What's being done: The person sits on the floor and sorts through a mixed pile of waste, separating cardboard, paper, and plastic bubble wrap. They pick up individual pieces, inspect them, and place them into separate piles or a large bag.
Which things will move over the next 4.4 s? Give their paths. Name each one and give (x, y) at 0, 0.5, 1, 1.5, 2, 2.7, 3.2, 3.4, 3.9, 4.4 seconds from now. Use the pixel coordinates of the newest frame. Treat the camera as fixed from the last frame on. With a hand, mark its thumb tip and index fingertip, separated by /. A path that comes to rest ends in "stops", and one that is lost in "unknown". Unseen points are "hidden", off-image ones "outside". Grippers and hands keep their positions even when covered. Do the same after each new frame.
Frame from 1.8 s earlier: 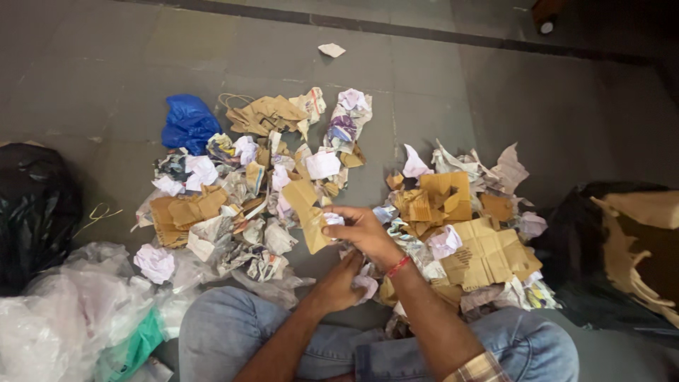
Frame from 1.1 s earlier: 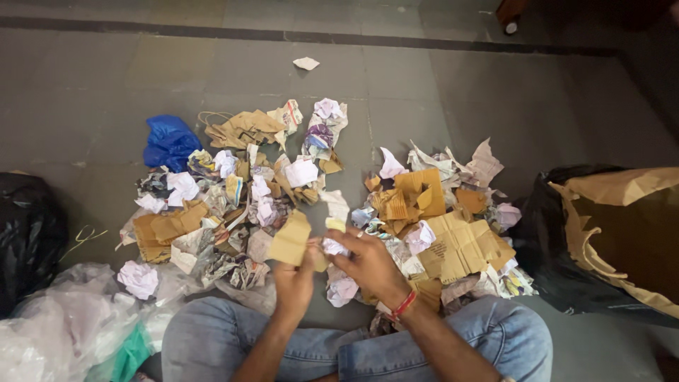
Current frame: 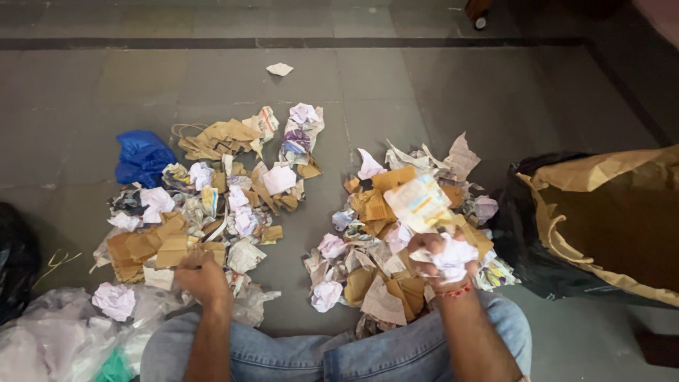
crumpled white paper with printed scrap: (437, 231) (448, 201) (431, 219) (423, 228) stops
folded brown cardboard pieces: (278, 198) (278, 198) (278, 198) (278, 198) (268, 196) (283, 177) (397, 204) (408, 210) (436, 187) (451, 212)
right hand: (421, 232)/(416, 204) (436, 233)/(437, 210) (423, 251)/(424, 229) (352, 226)/(355, 217) (266, 214)/(276, 196) (284, 197)/(281, 197) (381, 225)/(378, 219) (391, 236)/(388, 226) (436, 201)/(442, 198) (451, 229)/(443, 220)

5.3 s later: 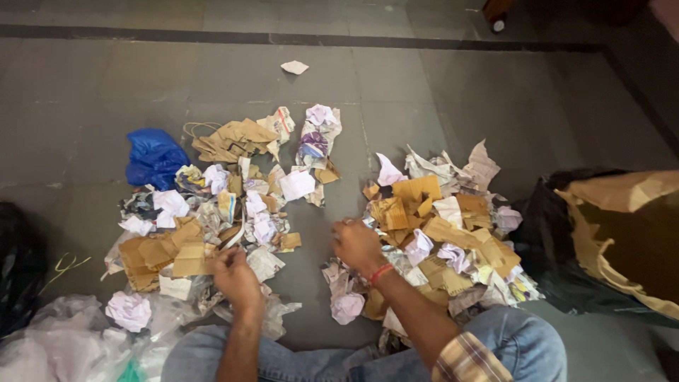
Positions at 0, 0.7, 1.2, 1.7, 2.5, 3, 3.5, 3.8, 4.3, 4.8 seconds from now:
folded white paper scrap: (297, 185) (289, 186) (303, 201) (400, 203) (435, 218) (465, 205) (446, 240) (444, 237) stops
left hand: (240, 250)/(239, 250) (253, 248)/(254, 248) (253, 247)/(256, 248) (252, 250)/(253, 248) (253, 253)/(252, 252) (250, 252)/(249, 252) (248, 253)/(247, 251) (248, 249)/(250, 246) (262, 253)/(262, 251) (267, 255)/(268, 254)
right hand: (335, 240)/(336, 232) (287, 195)/(294, 166) (304, 203)/(304, 188) (419, 216)/(415, 203) (442, 227)/(451, 220) (486, 218)/(478, 204) (453, 261)/(446, 231) (392, 213)/(396, 206) (306, 184)/(318, 150) (291, 172)/(291, 149)

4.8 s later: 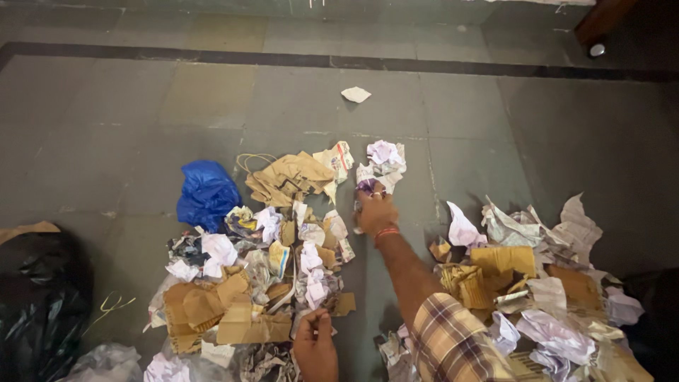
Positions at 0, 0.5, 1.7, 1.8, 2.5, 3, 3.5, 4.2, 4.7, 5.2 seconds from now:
flat brown cardboard strip: (255, 324) (261, 319) (267, 315) (268, 317) (266, 321) (264, 325) (259, 324) (254, 339) (253, 322) (265, 318)
purple printed newspaper with cardboard scrap: (369, 188) (386, 229) (565, 332) (606, 327) (589, 327) (580, 328) stops
white paper ball with newspaper scrap: (386, 157) (386, 157) (386, 157) (386, 157) (386, 157) (386, 157) (386, 157) (389, 158) (390, 247) (476, 262)
left hand: (326, 315)/(326, 314) (326, 309)/(324, 306) (320, 314)/(318, 311) (321, 314)/(318, 311) (320, 318)/(317, 313) (322, 318)/(322, 315) (331, 315)/(332, 319) (349, 327)/(344, 325) (335, 311)/(335, 311) (333, 311)/(331, 309)
right hand: (357, 218)/(359, 191) (390, 243)/(387, 234) (603, 380)/(591, 356) (612, 364)/(631, 343) (582, 375)/(576, 330) (509, 330)/(510, 309) (416, 228)/(405, 203) (384, 169)/(376, 158) (393, 255)/(388, 251) (501, 302)/(504, 294)

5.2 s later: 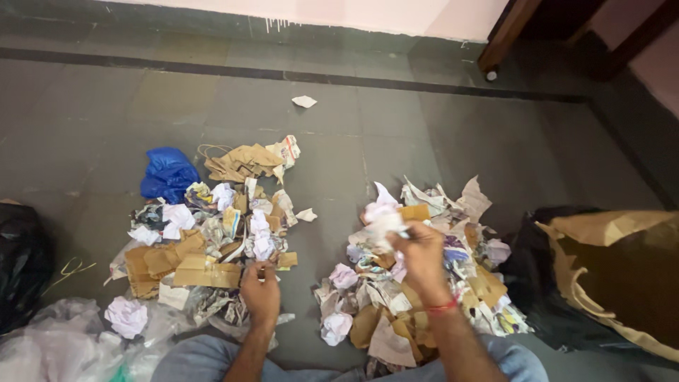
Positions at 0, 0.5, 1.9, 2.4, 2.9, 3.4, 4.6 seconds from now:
white paper ball with newspaper scrap: (384, 221) (445, 227) (469, 222) (461, 243) (450, 251) (446, 250) (434, 257)
left hand: (268, 265)/(268, 264) (264, 267)/(262, 266) (265, 270)/(263, 270) (263, 271)/(262, 270) (264, 271)/(263, 271) (264, 269)/(262, 267) (177, 280)/(162, 284)
right hand: (388, 236)/(389, 228) (455, 231)/(462, 213) (472, 243)/(479, 231) (466, 258)/(449, 248) (447, 262)/(452, 248) (446, 263)/(458, 241) (242, 273)/(240, 232)

